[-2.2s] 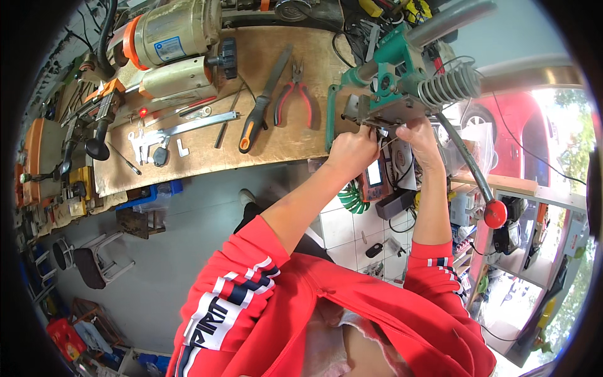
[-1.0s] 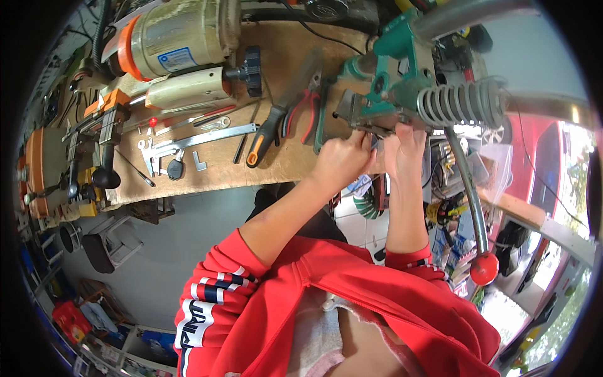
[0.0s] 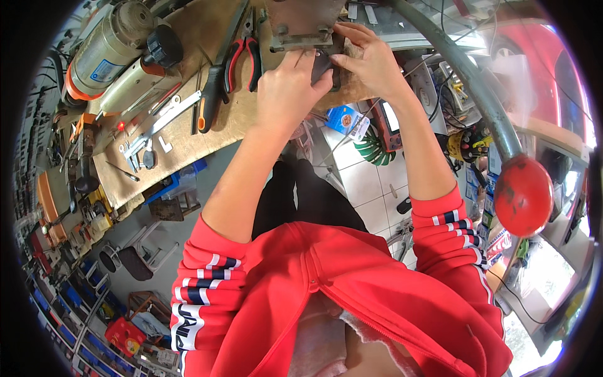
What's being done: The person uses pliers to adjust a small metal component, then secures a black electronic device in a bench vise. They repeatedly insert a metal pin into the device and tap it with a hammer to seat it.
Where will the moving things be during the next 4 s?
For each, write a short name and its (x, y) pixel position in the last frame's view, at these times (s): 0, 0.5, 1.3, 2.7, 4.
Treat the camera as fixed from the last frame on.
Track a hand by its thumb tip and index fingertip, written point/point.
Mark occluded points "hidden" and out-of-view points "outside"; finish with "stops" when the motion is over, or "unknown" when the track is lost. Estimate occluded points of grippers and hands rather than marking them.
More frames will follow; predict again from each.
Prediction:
black electronic key fob: (320, 67) (315, 74) (318, 71) (306, 85) (309, 82)
left hand: (326, 72)/(310, 50) (324, 80)/(308, 50) (324, 78)/(309, 49) (313, 88)/(301, 58) (311, 87)/(300, 58)
right hand: (334, 57)/(332, 25) (328, 61)/(328, 29) (319, 57)/(321, 48) (311, 67)/(314, 59) (317, 63)/(316, 56)

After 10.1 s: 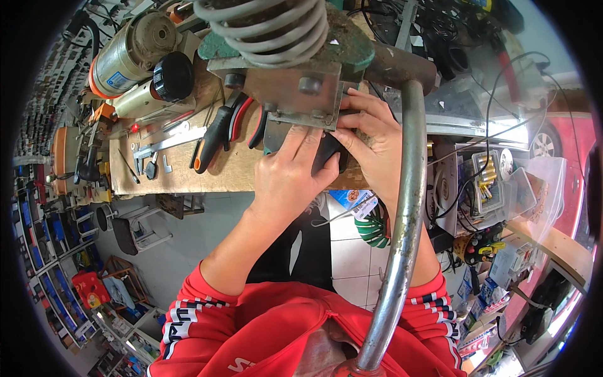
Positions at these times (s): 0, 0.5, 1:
right hand: (339, 129)/(339, 120) (382, 358)/(326, 298) (370, 366)/(346, 347)

